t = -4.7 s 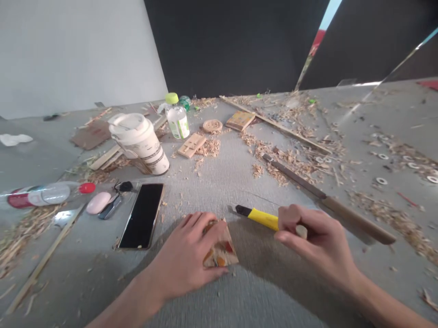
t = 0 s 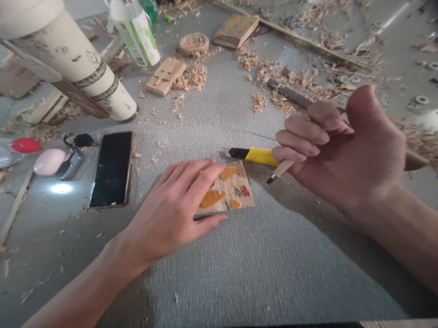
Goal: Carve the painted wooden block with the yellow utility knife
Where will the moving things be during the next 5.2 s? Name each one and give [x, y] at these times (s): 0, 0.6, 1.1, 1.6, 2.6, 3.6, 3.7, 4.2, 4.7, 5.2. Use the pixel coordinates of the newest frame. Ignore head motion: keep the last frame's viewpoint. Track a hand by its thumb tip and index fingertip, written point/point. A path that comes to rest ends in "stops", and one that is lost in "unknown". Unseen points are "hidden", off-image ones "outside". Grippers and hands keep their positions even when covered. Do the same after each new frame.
painted wooden block: [219, 190] [222, 191] [223, 193] [224, 187] [227, 182] [221, 187] stops
small wooden-handled chisel: [286, 165] [307, 169] [245, 218] [198, 170] [215, 178] [220, 181] [219, 179] [220, 180] [210, 171] [201, 162]
long wooden-handled metal blade: [305, 102] [305, 102] [305, 102] [305, 102] [305, 102] [390, 117] [416, 137] hidden [428, 262] [385, 115]
left hand: [222, 209]/[226, 170] [223, 209]/[229, 195] [242, 224]/[242, 230] [218, 185]/[216, 181] [225, 187]/[224, 185] [224, 193]/[218, 194] [224, 194]/[218, 194] [226, 194]/[217, 195] [227, 196]/[216, 197] [213, 176]/[212, 173]
right hand: [343, 83]/[340, 136] [337, 104]/[305, 139] [243, 201]/[238, 194] [237, 207]/[221, 173] [233, 198]/[221, 164] [386, 135]/[375, 135] [428, 162]/[392, 158] outside/[428, 253] [424, 272]/[389, 252] [369, 120]/[378, 140]

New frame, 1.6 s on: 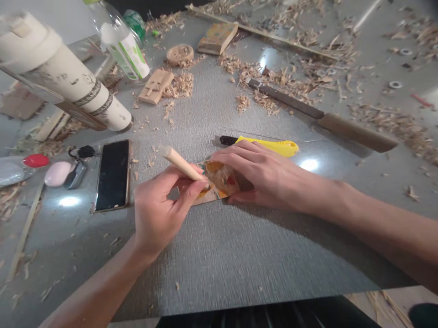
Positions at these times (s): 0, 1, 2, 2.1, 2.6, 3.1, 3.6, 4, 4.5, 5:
painted wooden block: [212, 181] [215, 177] [207, 180] [207, 180] [207, 180] [207, 180] [207, 180] [207, 180] [201, 175] [198, 177]
yellow utility knife: [261, 145] [261, 145] [261, 145] [261, 145] [261, 145] [261, 145] [261, 145] [261, 145] [256, 120] [278, 135]
small wooden-handled chisel: [185, 167] [201, 173] [206, 174] [205, 173] [205, 174] [197, 166] [188, 159] [157, 148] [170, 141] [170, 141]
long wooden-handled metal blade: [319, 116] [319, 116] [345, 106] [351, 121] [387, 197] [346, 210] [343, 104] [318, 106] [311, 109] [311, 109]
left hand: [204, 179]/[203, 176] [211, 181]/[211, 179] [209, 185]/[207, 188] [209, 186]/[207, 188] [211, 186]/[206, 189] [212, 187]/[205, 190] [199, 171]/[200, 169] [170, 157]/[172, 159] [191, 180]/[184, 149] unknown
right hand: [227, 199]/[208, 169] [222, 191]/[207, 161] [349, 121]/[345, 122] [373, 141]/[353, 141] [397, 231]/[373, 217] [363, 231]/[348, 221] [336, 109]/[348, 127] [302, 113]/[304, 112] [260, 128]/[260, 132] [265, 133]/[276, 147]

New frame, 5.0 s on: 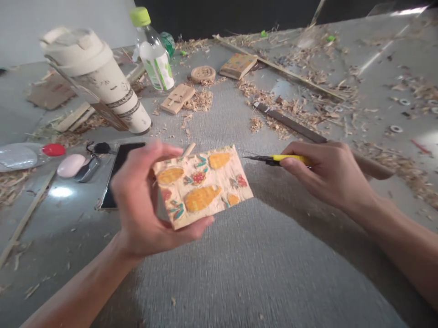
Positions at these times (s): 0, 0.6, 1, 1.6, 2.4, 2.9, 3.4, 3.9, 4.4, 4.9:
painted wooden block: [211, 189] [210, 193] [207, 192] [196, 188] [190, 189] stops
yellow utility knife: [291, 160] [275, 188] [255, 198] [245, 204] [233, 211] [228, 216] [228, 217] [227, 215] [227, 216] [231, 213]
right hand: [279, 157]/[286, 170] [270, 190]/[270, 198] [255, 205]/[266, 215] unknown

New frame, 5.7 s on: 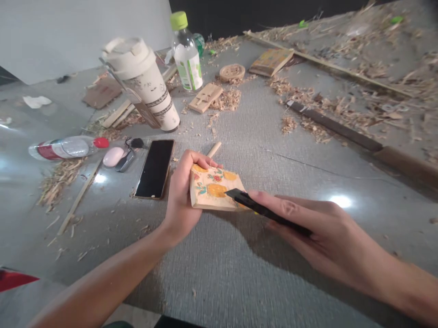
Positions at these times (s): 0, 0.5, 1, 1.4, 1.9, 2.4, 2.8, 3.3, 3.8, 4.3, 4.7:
yellow utility knife: [267, 212] [264, 217] [263, 217] [261, 220] [267, 223] [260, 220] [260, 222] [265, 218] [265, 217] stops
left hand: [217, 171]/[208, 174] [222, 175]/[211, 175] [222, 176]/[211, 177] [216, 177]/[209, 179] [216, 170]/[209, 177] [223, 177]/[211, 178] [233, 189]/[210, 177] [228, 186]/[209, 176] [224, 192]/[217, 179] [225, 188]/[216, 187] [223, 190]/[216, 189]
right hand: [275, 225]/[249, 191] [281, 226]/[243, 204] [284, 223]/[243, 203] [280, 230]/[240, 205] [266, 236]/[239, 199] [280, 230]/[247, 203] [282, 234]/[246, 205] [285, 229]/[245, 205] [283, 227]/[243, 204] [283, 227]/[246, 205] [286, 225]/[247, 206]

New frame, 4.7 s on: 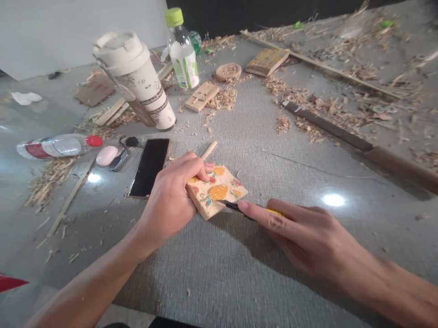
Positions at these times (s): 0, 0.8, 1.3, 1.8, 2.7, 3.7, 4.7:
yellow utility knife: [261, 213] [261, 213] [258, 224] [266, 213] [265, 212] [264, 224] [266, 214]
left hand: [218, 189]/[211, 188] [211, 184]/[207, 186] [211, 182]/[206, 184] [219, 187]/[211, 188] [214, 183]/[206, 190] [218, 187]/[206, 190] [220, 188]/[208, 189]
right hand: [280, 224]/[242, 205] [280, 225]/[239, 207] [264, 230]/[233, 200] [269, 225]/[243, 193] [293, 227]/[240, 208] [274, 228]/[240, 202] [285, 223]/[240, 210]

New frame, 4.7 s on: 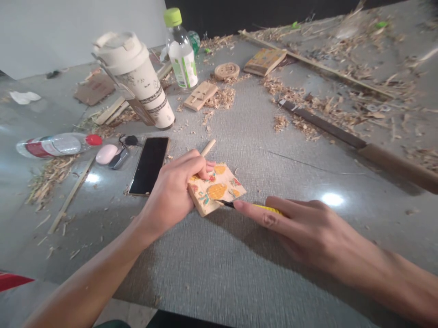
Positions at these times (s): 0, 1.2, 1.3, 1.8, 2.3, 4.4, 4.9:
painted wooden block: [216, 189] [217, 188] [217, 188] [217, 188] [217, 189] [216, 194] [216, 198]
yellow utility knife: [262, 209] [262, 206] [262, 206] [262, 206] [262, 207] hidden [263, 224]
left hand: [218, 184]/[206, 185] [214, 191]/[220, 186] [215, 191]/[220, 186] [216, 199]/[219, 187] [217, 210]/[218, 187] [226, 222]/[215, 190] [225, 227]/[214, 194]

